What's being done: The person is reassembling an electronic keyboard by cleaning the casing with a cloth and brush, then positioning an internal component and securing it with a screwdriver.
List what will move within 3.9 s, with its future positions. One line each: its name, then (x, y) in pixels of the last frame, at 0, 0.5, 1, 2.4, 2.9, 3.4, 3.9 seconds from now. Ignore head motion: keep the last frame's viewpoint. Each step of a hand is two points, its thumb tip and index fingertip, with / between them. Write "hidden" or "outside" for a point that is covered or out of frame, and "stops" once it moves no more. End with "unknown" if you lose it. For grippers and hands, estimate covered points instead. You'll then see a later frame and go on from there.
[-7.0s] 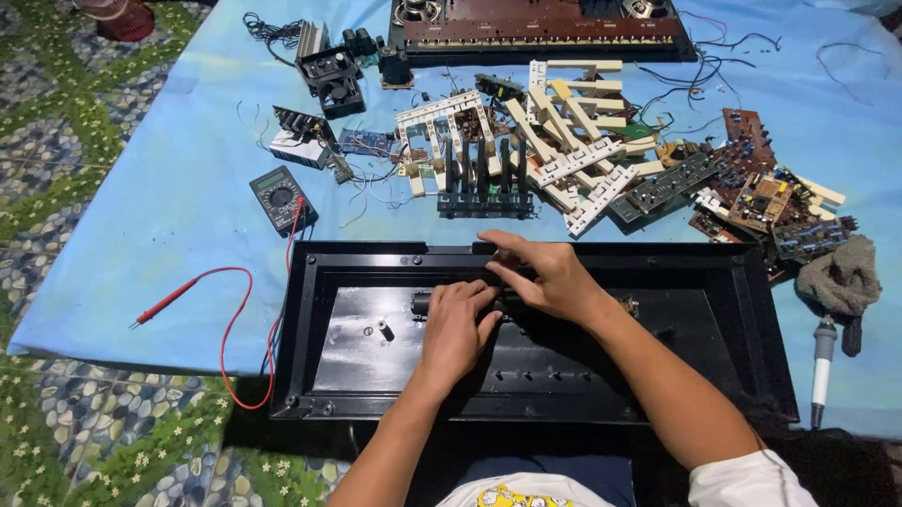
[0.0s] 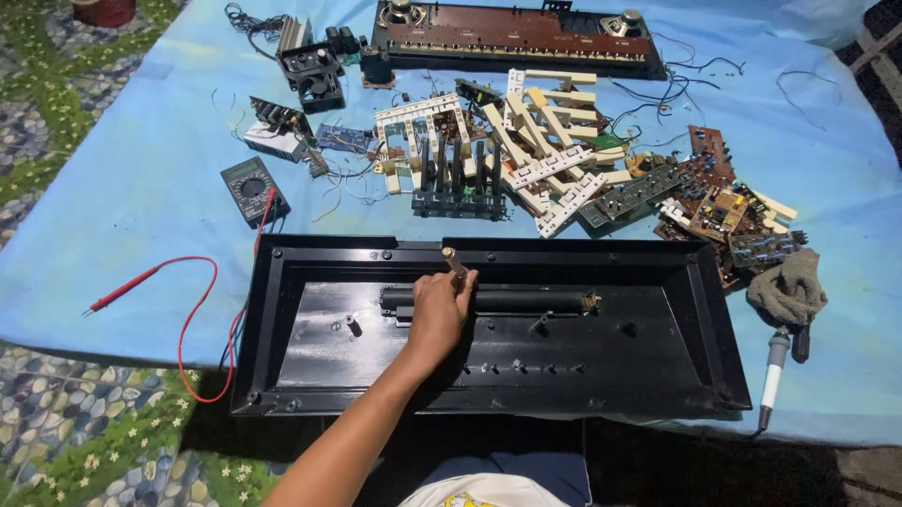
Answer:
screwdriver with brass-colored cap: (455, 265) (458, 269) (460, 273) (460, 274) (452, 272) (466, 274) (484, 257)
black power cord with plug: hidden hidden outside (833, 240) (833, 240) hidden hidden
left hand: (477, 274)/(472, 292) (477, 278)/(472, 300) (479, 285)/(476, 290) (481, 282)/(476, 303) (475, 284)/(467, 302) (471, 302)/(469, 304) (481, 321)/(475, 300)

